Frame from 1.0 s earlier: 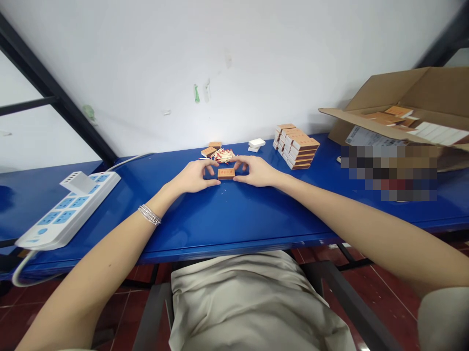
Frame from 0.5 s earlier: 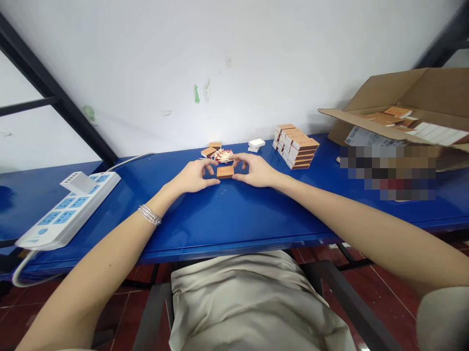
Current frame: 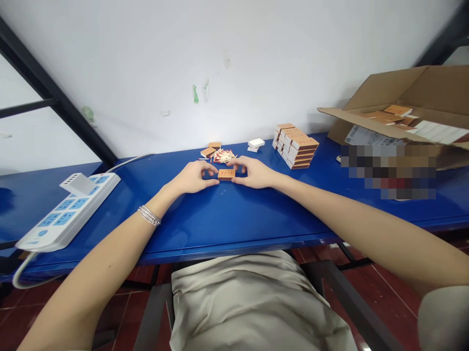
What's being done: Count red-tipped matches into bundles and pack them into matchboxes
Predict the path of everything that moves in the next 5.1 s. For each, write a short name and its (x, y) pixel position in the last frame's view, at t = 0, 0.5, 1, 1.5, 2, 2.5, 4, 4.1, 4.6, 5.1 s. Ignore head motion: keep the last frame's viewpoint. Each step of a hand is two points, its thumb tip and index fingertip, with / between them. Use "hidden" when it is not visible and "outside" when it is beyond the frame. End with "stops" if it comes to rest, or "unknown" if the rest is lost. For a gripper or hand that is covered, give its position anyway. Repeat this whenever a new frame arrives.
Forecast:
orange matchbox: (226, 175) (228, 173) (228, 173) (225, 174) (220, 168) (178, 158) stops
left hand: (219, 183)/(217, 174) (220, 182)/(218, 173) (219, 183)/(217, 174) (219, 183)/(218, 170) (220, 172)/(220, 165) (177, 160)/(169, 155) (202, 165)/(207, 163) (203, 165)/(207, 163) (212, 173)/(211, 174) (211, 174)/(211, 175)
right hand: (233, 179)/(226, 166) (234, 180)/(227, 162) (234, 179)/(227, 162) (231, 181)/(223, 163) (228, 178)/(220, 158) (233, 167)/(231, 148) (231, 180)/(227, 178) (232, 176)/(229, 175) (254, 149)/(248, 140) (253, 146)/(251, 139)

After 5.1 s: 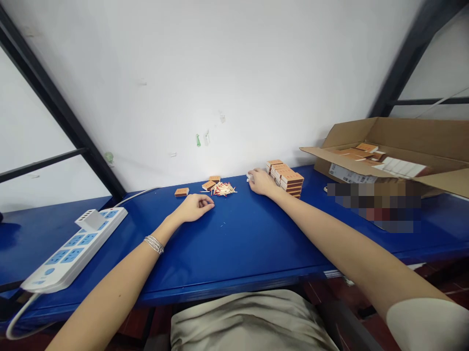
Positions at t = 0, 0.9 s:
right hand: (251, 179)/(249, 173) (253, 194)/(251, 188)

